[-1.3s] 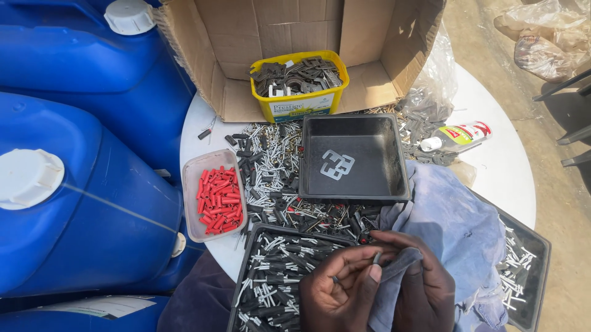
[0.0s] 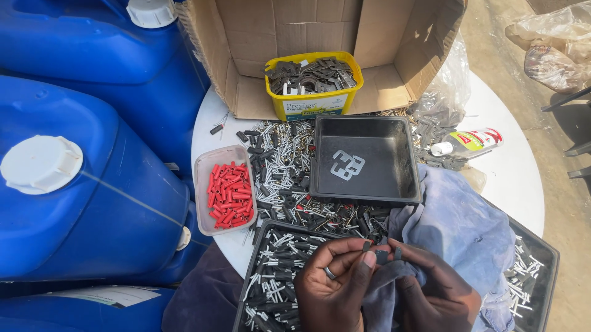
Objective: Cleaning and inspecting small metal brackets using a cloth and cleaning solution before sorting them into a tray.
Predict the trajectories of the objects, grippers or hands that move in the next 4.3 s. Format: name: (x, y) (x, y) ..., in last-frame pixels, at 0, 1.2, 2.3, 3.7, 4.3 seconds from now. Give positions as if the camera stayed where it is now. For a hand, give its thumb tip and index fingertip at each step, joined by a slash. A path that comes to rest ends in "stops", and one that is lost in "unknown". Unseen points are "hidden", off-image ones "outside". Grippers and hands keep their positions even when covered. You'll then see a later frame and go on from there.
small U-shaped metal bracket: (379, 253) (375, 253) (389, 274) (380, 253) (380, 263)
left hand: (371, 255)/(364, 244) (366, 253)/(358, 249) (382, 265)/(382, 267) (374, 256)/(394, 243) (374, 255)/(380, 238)
right hand: (397, 267)/(394, 244) (410, 262)/(402, 248) (421, 280)/(401, 269) (409, 245)/(386, 242) (457, 254)/(422, 236)

